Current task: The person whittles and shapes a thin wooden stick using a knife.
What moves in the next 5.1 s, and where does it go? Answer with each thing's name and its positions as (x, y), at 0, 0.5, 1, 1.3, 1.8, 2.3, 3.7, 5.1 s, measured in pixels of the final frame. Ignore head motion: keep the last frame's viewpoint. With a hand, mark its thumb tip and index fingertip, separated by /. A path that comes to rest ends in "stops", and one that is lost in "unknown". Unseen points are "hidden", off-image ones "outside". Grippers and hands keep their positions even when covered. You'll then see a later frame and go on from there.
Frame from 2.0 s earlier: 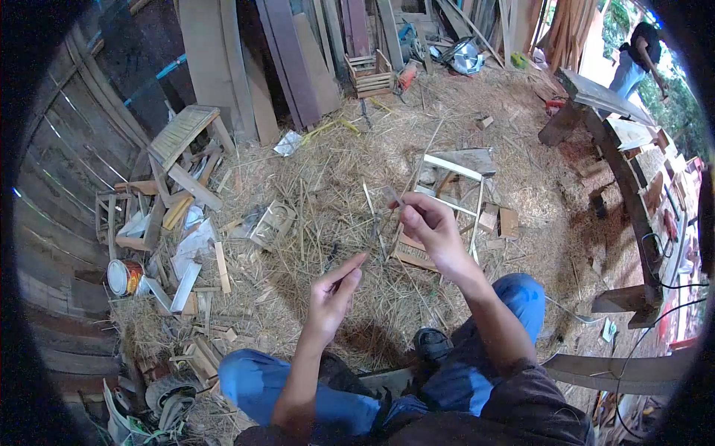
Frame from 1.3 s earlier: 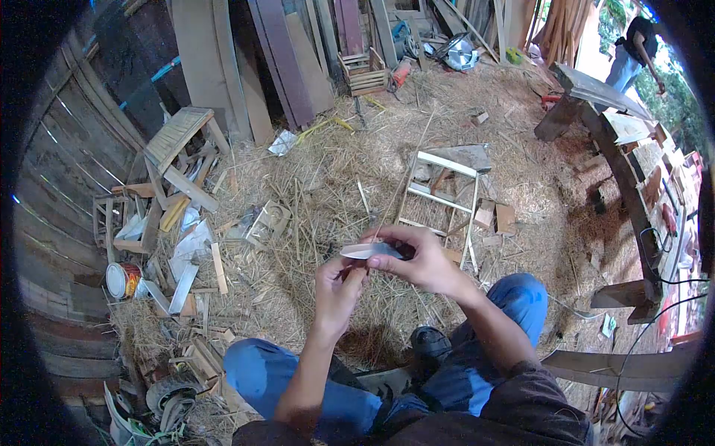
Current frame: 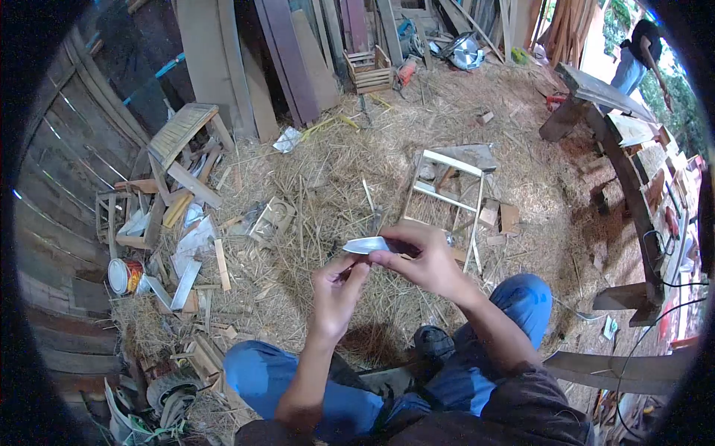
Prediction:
small knife with a dark handle: (382, 245) (409, 208) (408, 202) (376, 232) (375, 246) (399, 215) (387, 245) (388, 247)
thin wooden stick: (373, 239) (389, 227) (381, 231) (371, 217) (375, 218) (382, 237) (386, 228) (386, 231)
left hand: (366, 264)/(364, 246) (373, 258)/(373, 244) (374, 258)/(376, 248) (358, 257)/(364, 248) (359, 262)/(368, 258) (372, 263)/(377, 246) (374, 257)/(379, 254) (372, 268)/(378, 261)
right hand: (379, 257)/(383, 237) (406, 213)/(393, 207) (400, 211)/(401, 200) (374, 243)/(377, 224) (371, 260)/(375, 237) (394, 230)/(398, 209) (381, 258)/(378, 230) (386, 254)/(383, 228)

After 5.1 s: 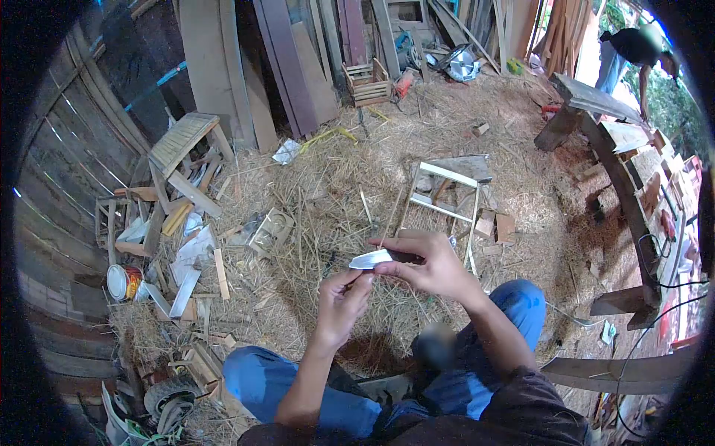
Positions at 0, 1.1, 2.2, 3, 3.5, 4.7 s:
small knife with a dark handle: (385, 256) (385, 261) (434, 207) (377, 252) (379, 250) (384, 249)
thin wooden stick: (383, 241) (382, 249) (393, 254) (377, 245) (367, 246) (375, 249)
left hand: (370, 276)/(376, 270) (373, 273)/(373, 255) (386, 283)/(390, 266) (372, 269)/(379, 255) (360, 269)/(363, 254) (368, 268)/(370, 250)
right hand: (384, 263)/(380, 238) (372, 275)/(392, 237) (418, 211)/(446, 204) (374, 259)/(394, 245) (374, 261)/(397, 251) (383, 259)/(411, 251)

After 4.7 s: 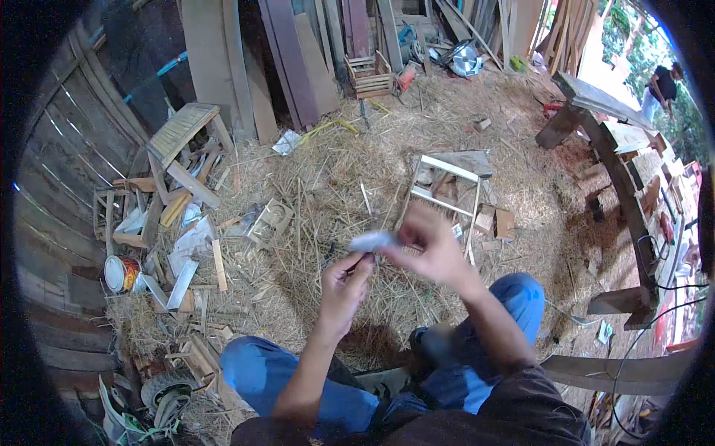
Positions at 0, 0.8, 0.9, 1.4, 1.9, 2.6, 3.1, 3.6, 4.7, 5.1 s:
small knife with a dark handle: (387, 240) (401, 207) (421, 197) (424, 195) (451, 174) (407, 215) (389, 240) (394, 259) (386, 234) (394, 235)
thin wooden stick: (378, 240) (376, 232) (381, 228) (376, 236) (381, 237) (377, 228) (392, 235) (388, 246) (353, 230) (384, 250)
left hand: (370, 259)/(372, 241) (369, 255)/(371, 243) (370, 257)/(373, 245) (364, 257)/(366, 245) (372, 261)/(374, 247) (366, 254)/(366, 240) (381, 261)/(381, 245) (377, 278)/(379, 249) (343, 256)/(348, 233) (375, 272)/(384, 253)
right hand: (386, 250)/(414, 243) (391, 223)/(419, 217) (411, 204)/(439, 206) (414, 200)/(447, 219) (433, 191)/(455, 205) (402, 216)/(418, 209) (384, 248)/(384, 237) (380, 279)/(389, 244) (385, 247)/(401, 227) (383, 251)/(408, 231)

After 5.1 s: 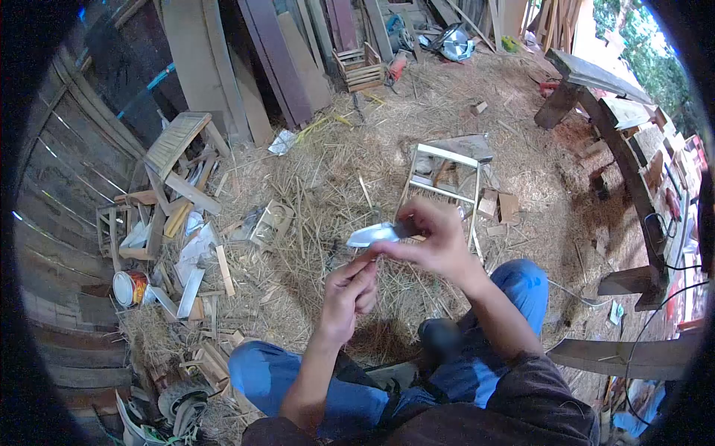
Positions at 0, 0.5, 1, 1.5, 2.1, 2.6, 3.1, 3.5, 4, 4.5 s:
small knife with a dark handle: (387, 232) (423, 197) (414, 196) (379, 233) (435, 186) (406, 193) (373, 243) (383, 241) (378, 236) (406, 212)
thin wooden stick: (379, 248) (373, 229) (373, 233) (365, 252) (360, 246) (384, 233) (369, 240) (365, 259) (362, 252) (373, 242)
left hand: (371, 270)/(380, 251) (361, 258)/(368, 234) (362, 261)/(371, 243) (351, 268)/(360, 249) (353, 263)/(359, 242) (377, 255)/(375, 236) (364, 256)/(370, 248) (364, 261)/(373, 253) (359, 255)/(368, 247) (366, 258)/(374, 241)
right hand: (376, 249)/(402, 226) (406, 206)/(438, 198) (400, 204)/(429, 196) (375, 243)/(405, 228) (418, 189)/(430, 188) (410, 190)/(393, 205) (367, 255)/(371, 227) (379, 257)/(388, 224) (378, 246)/(392, 224) (398, 228)/(416, 213)

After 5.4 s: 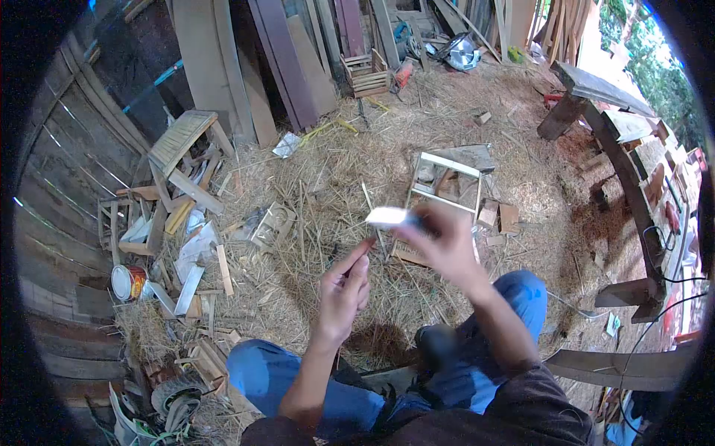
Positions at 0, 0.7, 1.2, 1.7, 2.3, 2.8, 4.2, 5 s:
small knife with a dark handle: (402, 219) (380, 249) (383, 247) (402, 227) (447, 183) (417, 222) (409, 223) (415, 214)
thin wooden stick: (370, 243) (366, 265) (367, 263) (376, 249) (383, 251) (406, 235) (397, 245) (393, 253)
left hand: (365, 261)/(368, 240) (364, 271)/(373, 269) (371, 267)/(375, 243) (369, 266)/(376, 247) (377, 273)/(385, 250) (400, 257)/(406, 234) (388, 266)/(396, 246) (386, 273)/(392, 252)
right hand: (394, 234)/(412, 220) (371, 264)/(391, 240) (378, 261)/(401, 241) (394, 242)/(416, 229) (441, 189)/(446, 185) (413, 226)/(408, 220) (404, 232)/(418, 215) (411, 222)/(419, 213)

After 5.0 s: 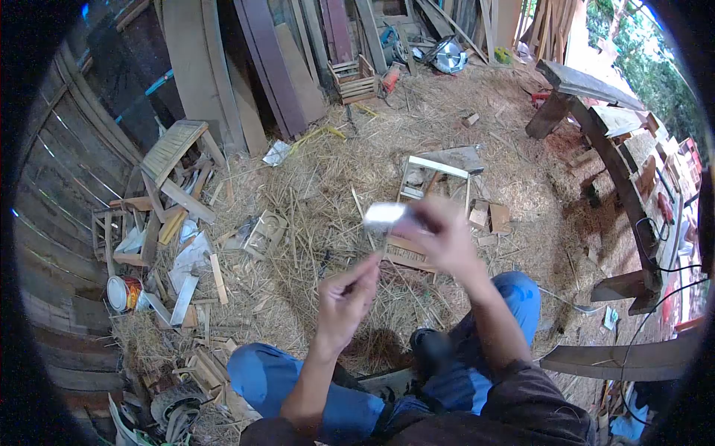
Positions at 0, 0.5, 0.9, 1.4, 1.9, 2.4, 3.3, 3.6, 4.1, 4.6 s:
small knife with a dark handle: (400, 216) (369, 253) (428, 175) (375, 256) (429, 181) (375, 243) (374, 250) (423, 189) (357, 265) (384, 232)
thin wooden stick: (380, 255) (365, 248) (381, 243) (364, 254) (353, 236) (362, 253) (364, 257) (383, 257) (365, 252) (372, 250)
left hand: (374, 276)/(379, 254) (363, 264)/(364, 239) (373, 262)/(376, 241) (370, 266)/(376, 248) (348, 261)/(351, 240) (360, 263)/(368, 261) (366, 267)/(374, 263) (374, 273)/(381, 254) (357, 269)/(362, 261) (368, 267)/(379, 261)
right hand: (396, 224)/(404, 216) (363, 268)/(368, 247) (422, 192)/(428, 189) (373, 275)/(378, 247) (428, 189)/(432, 186) (372, 258)/(383, 235) (366, 267)/(385, 231) (418, 196)/(447, 192) (360, 278)/(384, 255) (386, 242)/(412, 223)

